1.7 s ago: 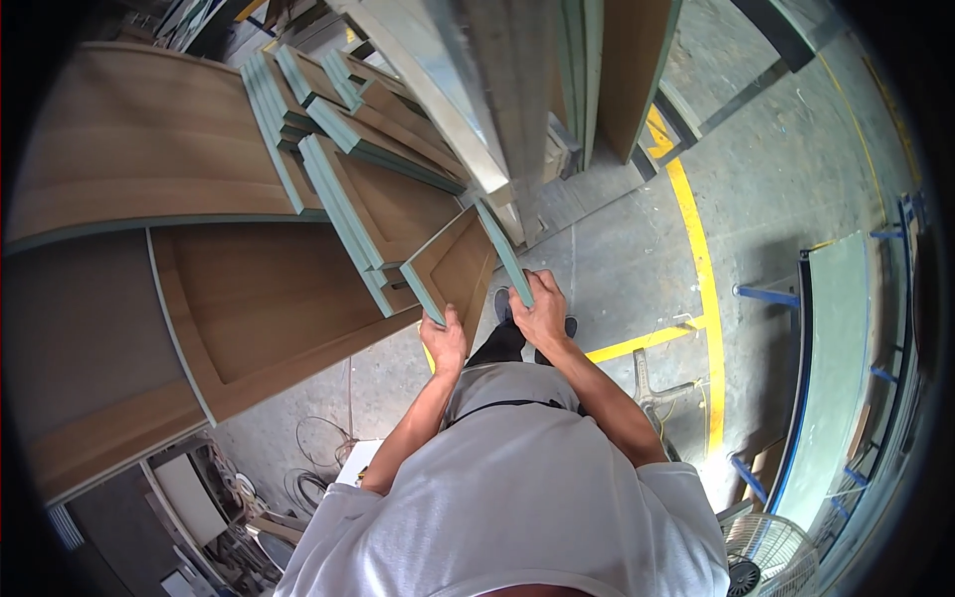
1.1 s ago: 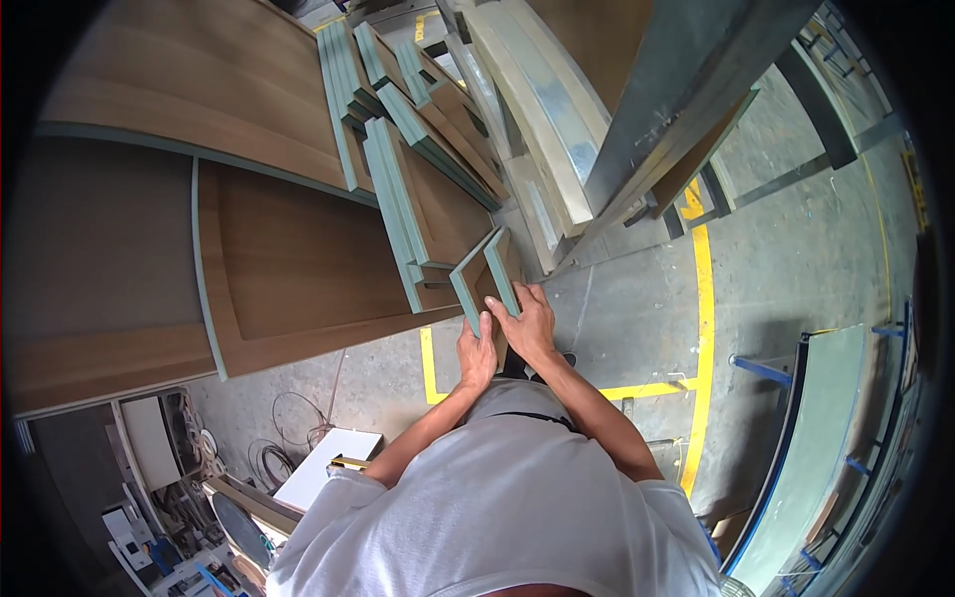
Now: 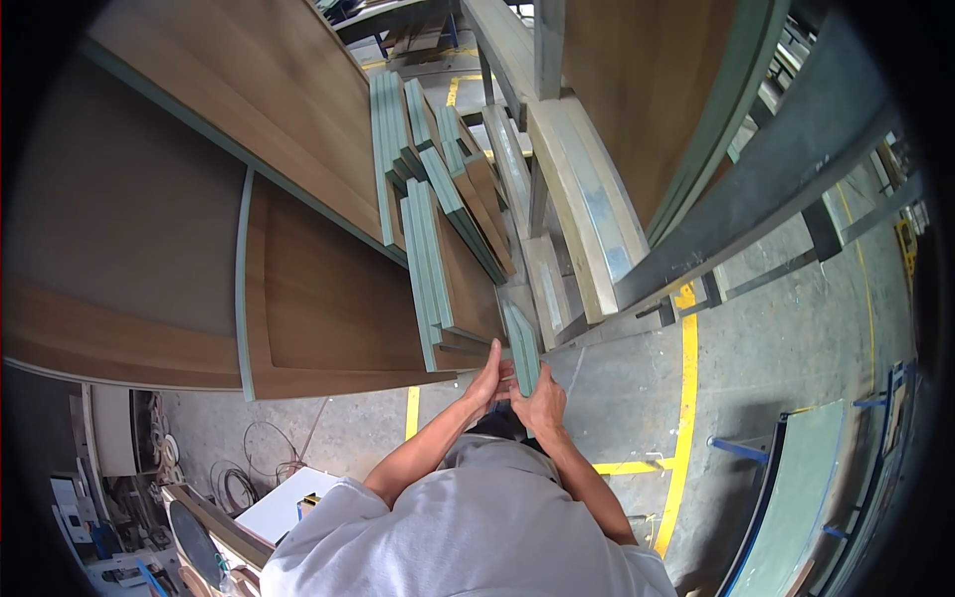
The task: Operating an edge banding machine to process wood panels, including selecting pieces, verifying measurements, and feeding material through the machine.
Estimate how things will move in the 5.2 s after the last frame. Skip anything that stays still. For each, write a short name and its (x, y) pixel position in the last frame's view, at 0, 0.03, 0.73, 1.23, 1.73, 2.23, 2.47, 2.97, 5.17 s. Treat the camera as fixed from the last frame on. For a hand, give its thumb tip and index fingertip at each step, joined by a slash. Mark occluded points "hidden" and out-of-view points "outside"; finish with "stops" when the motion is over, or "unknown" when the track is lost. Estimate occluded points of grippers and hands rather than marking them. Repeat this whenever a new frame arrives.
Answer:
narrow wooden door panel with green edges: (527, 348) (525, 348) (525, 366) (527, 390) (567, 443) (579, 484) (599, 478) (620, 469) (753, 566)
narrow wooden door panel with green edges: (516, 351) (515, 351) (515, 369) (516, 391) (540, 440) (554, 476) (579, 468) (609, 454) hidden
left hand: (493, 344)/(517, 363) (494, 342)/(517, 363) (542, 346)/(532, 360) (530, 367)/(525, 366) (551, 420)/(550, 421) (581, 468)/(577, 468) (604, 473)/(597, 474) (634, 468)/(622, 466) (767, 526)/(762, 530)
right hand: (517, 387)/(537, 363) (517, 387)/(537, 364) (527, 424)/(546, 399) (526, 448)/(547, 421) (567, 503)/(588, 475) (611, 535)/(609, 532) (610, 507)/(591, 511) (622, 482)/(603, 477) (746, 566)/(728, 570)

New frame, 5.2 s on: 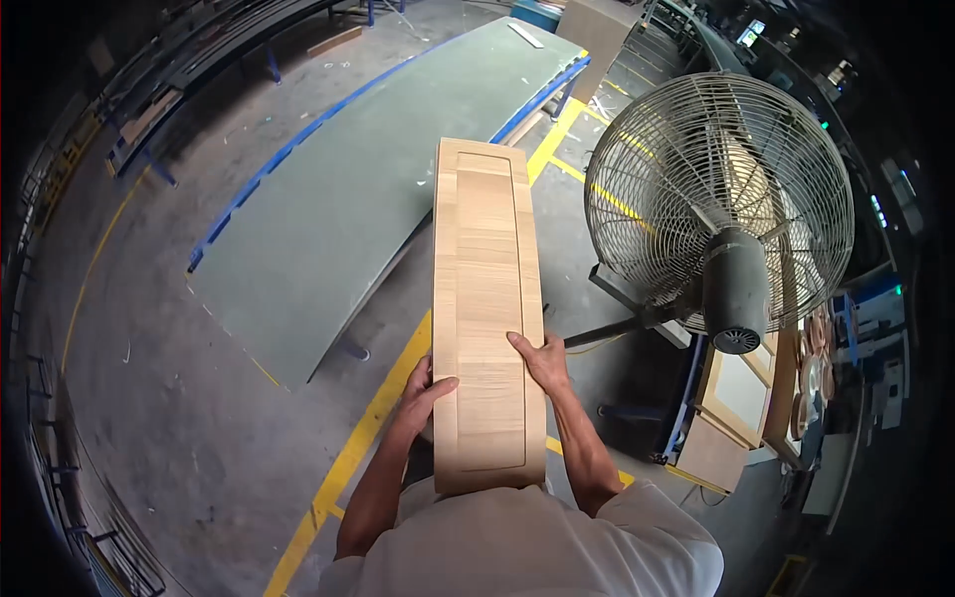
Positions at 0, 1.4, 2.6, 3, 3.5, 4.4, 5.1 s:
narrow wooden door panel with green edges: (488, 306) (363, 8) (620, 18) (625, 19) (642, 27) (636, 19) (633, 21)
narrow wooden door panel with green edges: hidden outside (651, 14) (642, 11) (657, 20) hidden (623, 0)
left hand: (454, 378)/(449, 357) (372, 60)/(378, 64) (603, 36)/(602, 48) (616, 28)/(626, 42) (633, 34)/(640, 44) (623, 11)/(618, 18) (623, 14)/(620, 21)
right hand: (510, 336)/(520, 332) (460, 62)/(482, 41) (644, 54)/(660, 56) (643, 39)/(658, 40) (659, 42)/(670, 44) (662, 37)/(663, 42) (654, 32)/(652, 37)

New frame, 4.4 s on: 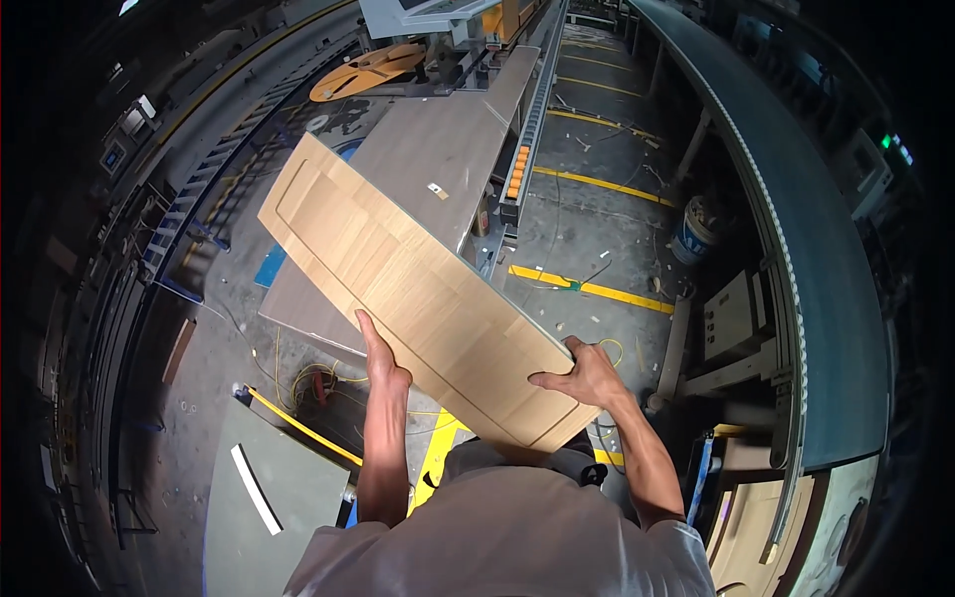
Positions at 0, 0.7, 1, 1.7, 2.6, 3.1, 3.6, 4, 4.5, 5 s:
narrow wooden door panel with green edges: (425, 306) (483, 178) (493, 156) (487, 140) (504, 138) (486, 134) (513, 126) (516, 146) (506, 161) (507, 159)
narrow wooden door panel with green edges: hidden (396, 164) (423, 158) (424, 150) stops
left hand: (357, 311)/(381, 306) (442, 179)/(449, 195) (451, 164)/(458, 183) (476, 182)/(477, 198) (543, 189)/(535, 210) (539, 192)/(532, 209) (608, 152)/(554, 154) (571, 209)/(555, 230) (560, 266)/(564, 282) (589, 259)/(589, 276)
right hand: (538, 381)/(565, 356) (556, 191)/(559, 198) (555, 168)/(558, 179) (539, 155)/(541, 159) (534, 132)/(543, 136) (510, 126)/(521, 125) (504, 124)/(506, 127) (530, 122)/(540, 123) (530, 143)/(535, 152) (527, 145)/(537, 153)

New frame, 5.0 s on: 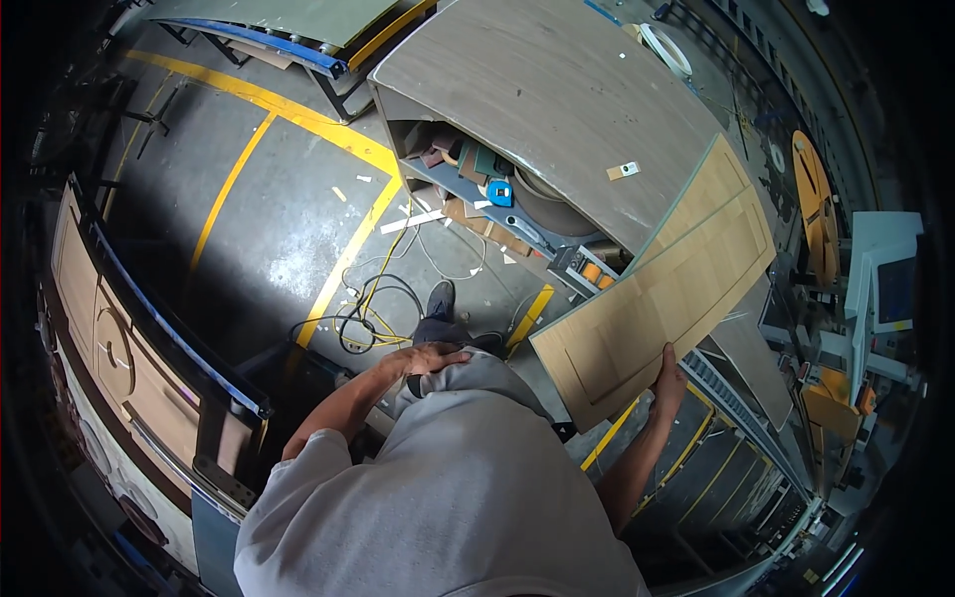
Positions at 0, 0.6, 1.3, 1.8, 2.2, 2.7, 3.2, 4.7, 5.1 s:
narrow wooden door panel with green edges: (660, 306) (661, 309) (661, 299) (671, 288) (677, 285) (685, 290) (685, 290) (726, 328) (723, 328)
blue and grey tape measure: (500, 193) (500, 193) (500, 193) (506, 215) (513, 244) (528, 311) (665, 422) (677, 401) (691, 385)
left hand: (472, 356)/(464, 353) (402, 334)/(390, 339) (454, 268)/(442, 260) (487, 232)/(492, 215) (491, 233)/(490, 217) (504, 313)/(498, 270) (664, 440)/(681, 410) (716, 371)/(696, 364) (704, 300)/(681, 301)
right hand: (670, 344)/(655, 356) (671, 348)/(657, 361) (655, 344)/(650, 362) (649, 359)/(650, 375) (645, 358)/(647, 368) (672, 369)/(665, 385) (682, 424)/(672, 395) (710, 389)/(697, 387) (714, 366)/(710, 368)

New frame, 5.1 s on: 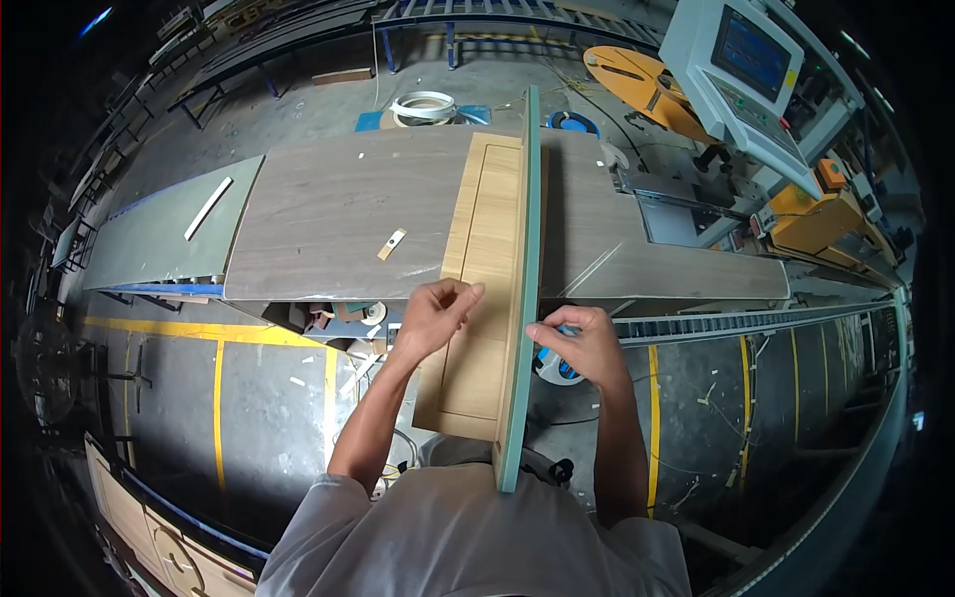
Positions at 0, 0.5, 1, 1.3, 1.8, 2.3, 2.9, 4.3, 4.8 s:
blue and grey tape measure: (558, 360) (551, 364) (553, 362) (554, 361) (556, 362) (557, 362) (557, 365) (615, 334) (611, 316)
small wood-tone edge band sample with white label: (391, 243) (389, 245) (523, 223) (527, 222) (529, 222) (532, 223) (460, 207) (394, 255) (394, 255)
left hand: (479, 288)/(474, 304) (380, 251)/(378, 250) (518, 229)/(514, 239) (524, 226)/(516, 238) (526, 225)/(519, 239) (529, 227)/(513, 241) (458, 206)/(462, 217) (469, 241)/(462, 249) (466, 235)/(469, 246)
right hand: (533, 331)/(542, 335) (527, 333)/(534, 335) (527, 329)/(537, 337) (526, 328)/(536, 335) (528, 327)/(538, 336) (528, 329)/(540, 336) (531, 328)/(540, 337) (595, 310)/(596, 300) (589, 286)/(587, 282)

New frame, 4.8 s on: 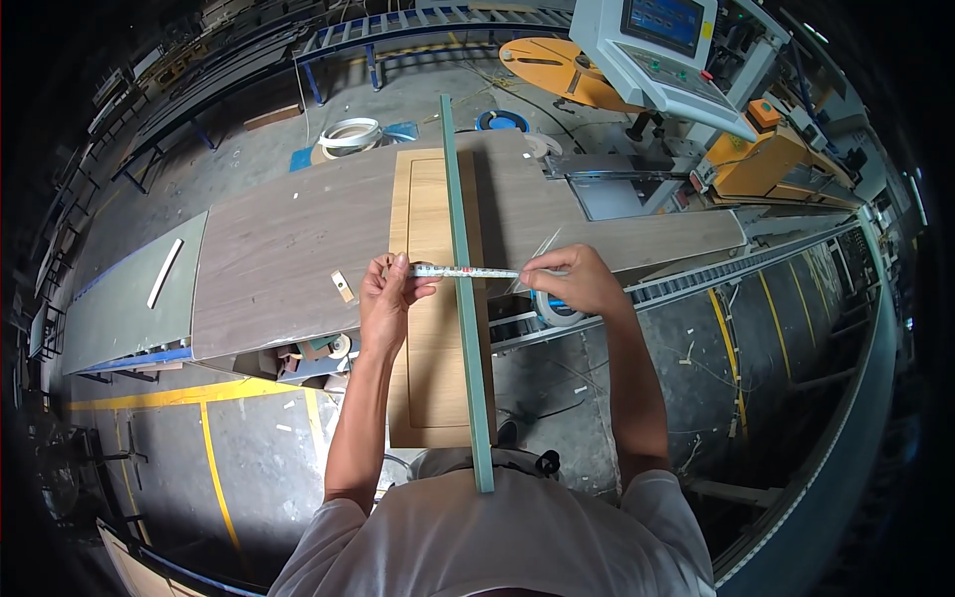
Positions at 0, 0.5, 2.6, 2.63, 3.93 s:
narrow wooden door panel with green edges: (464, 291) (464, 291) (464, 291) (464, 291) (427, 266)
blue and grey tape measure: (560, 303) (535, 293) (531, 291) (531, 291) (598, 392)
left hand: (398, 255)/(404, 264) (433, 267)/(441, 264) (434, 269)/(442, 268) (435, 271)/(441, 267) (414, 322)/(409, 297)
right hand: (530, 279)/(527, 275) (504, 271)/(504, 272) (498, 267)/(500, 267) (498, 268)/(500, 268) (610, 363)/(594, 371)

